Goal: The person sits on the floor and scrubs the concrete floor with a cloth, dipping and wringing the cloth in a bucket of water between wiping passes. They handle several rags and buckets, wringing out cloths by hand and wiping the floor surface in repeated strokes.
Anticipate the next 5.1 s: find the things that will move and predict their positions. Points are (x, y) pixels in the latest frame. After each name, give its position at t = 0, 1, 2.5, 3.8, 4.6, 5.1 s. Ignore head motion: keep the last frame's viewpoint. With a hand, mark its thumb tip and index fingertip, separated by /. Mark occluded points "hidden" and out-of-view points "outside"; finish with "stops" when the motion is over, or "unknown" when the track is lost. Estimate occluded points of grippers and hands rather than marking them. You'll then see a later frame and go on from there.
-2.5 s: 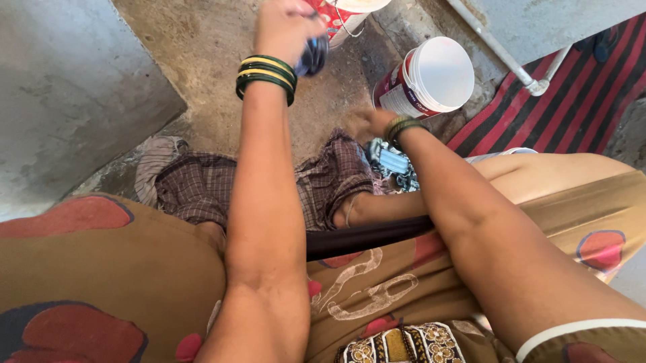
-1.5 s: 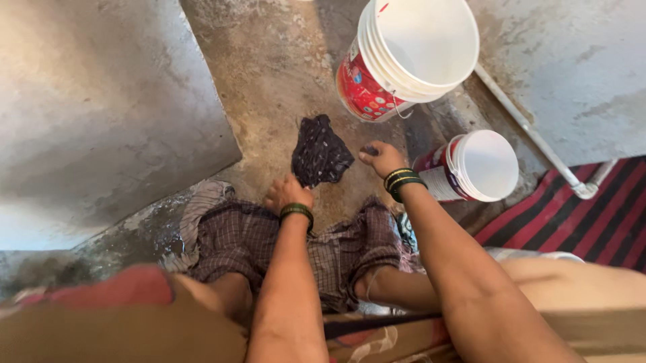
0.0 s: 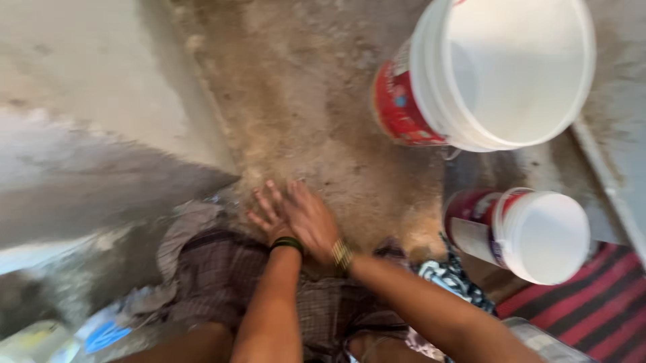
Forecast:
small dark patterned cloth: hidden (302, 214) (302, 217) (299, 192) (303, 234) (307, 269)
left hand: (314, 220)/(290, 181) (307, 229)/(288, 186) (303, 232)/(285, 190) (311, 218)/(288, 197) (303, 229)/(290, 187) (304, 234)/(288, 191)
right hand: (294, 205)/(288, 181) (286, 223)/(277, 194) (286, 224)/(289, 186) (287, 123)/(304, 94) (289, 226)/(288, 190) (283, 229)/(279, 195)

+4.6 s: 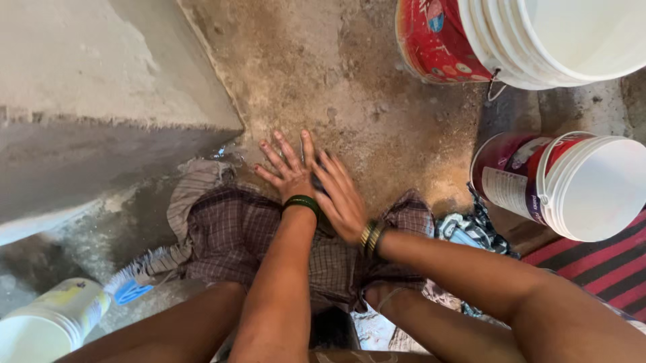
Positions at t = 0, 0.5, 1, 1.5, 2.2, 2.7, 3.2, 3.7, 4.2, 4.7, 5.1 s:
small dark patterned cloth: (317, 184) (323, 219) (318, 202) (319, 204) (302, 148) (335, 149) (437, 160) (533, 169) (563, 186) (531, 180) (576, 154)
left hand: (318, 177)/(301, 132) (319, 182)/(299, 136) (323, 181)/(300, 132) (322, 181)/(299, 134) (327, 164)/(300, 135) (324, 153)/(311, 108) (464, 107)/(481, 111) (528, 105)/(563, 81) (562, 164)/(585, 123) (519, 111)/(531, 110) (537, 178)/(522, 162)
right hand: (301, 177)/(298, 137) (294, 181)/(288, 143) (303, 181)/(295, 148) (301, 179)/(293, 143) (296, 137)/(290, 97) (317, 145)/(331, 123) (472, 178)/(449, 140) (535, 173)/(578, 110) (644, 143)/(635, 120) outside outside

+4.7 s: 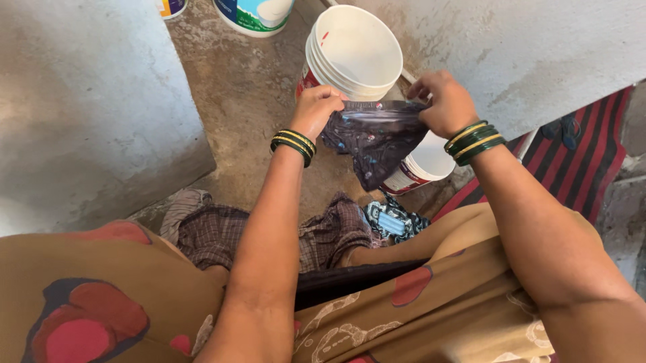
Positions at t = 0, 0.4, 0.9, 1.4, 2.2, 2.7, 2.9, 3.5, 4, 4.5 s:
small dark patterned cloth: (373, 136) (379, 115) (366, 140) (380, 143) (363, 136) (367, 140) (358, 154) (331, 151) (291, 167) (287, 171)
left hand: (345, 101)/(350, 100) (365, 123)/(359, 123) (360, 109)/(353, 112) (376, 123)/(360, 127) (337, 105)/(345, 100) (345, 135)/(339, 123) (330, 127)/(329, 123) (342, 137)/(331, 124) (290, 180)/(284, 179) (292, 192)/(250, 174)
right hand: (422, 114)/(412, 96) (418, 94)/(412, 92) (414, 113)/(410, 104) (405, 113)/(401, 92) (406, 122)/(403, 106) (403, 138)/(404, 124) (391, 142)/(396, 134) (351, 138)/(337, 129) (354, 148)/(351, 138) (287, 136)/(292, 136)

